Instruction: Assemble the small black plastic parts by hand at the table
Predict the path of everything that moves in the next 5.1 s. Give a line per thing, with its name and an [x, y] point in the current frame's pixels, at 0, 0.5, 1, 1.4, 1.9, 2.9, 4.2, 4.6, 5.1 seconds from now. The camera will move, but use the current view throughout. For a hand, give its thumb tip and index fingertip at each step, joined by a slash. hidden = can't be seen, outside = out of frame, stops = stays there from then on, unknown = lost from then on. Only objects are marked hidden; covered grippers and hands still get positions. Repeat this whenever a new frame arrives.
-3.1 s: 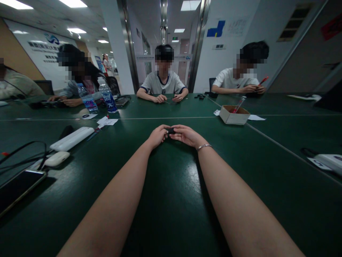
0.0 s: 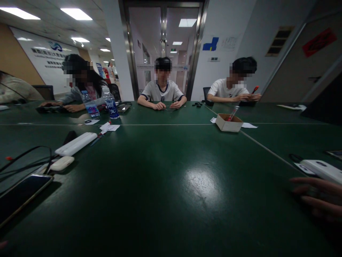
small black plastic part with metal tip: hidden [178, 141] [172, 138] [172, 138] [173, 139] [172, 136] stops

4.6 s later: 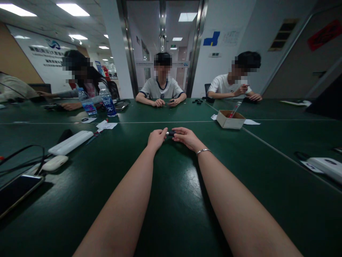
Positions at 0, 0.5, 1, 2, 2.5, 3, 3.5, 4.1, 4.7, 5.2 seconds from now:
left hand: [167, 128]/[166, 138] [165, 128]/[164, 140] [167, 127]/[166, 139] [166, 127]/[165, 139] [166, 129]/[167, 136] [168, 132]/[168, 132] stops

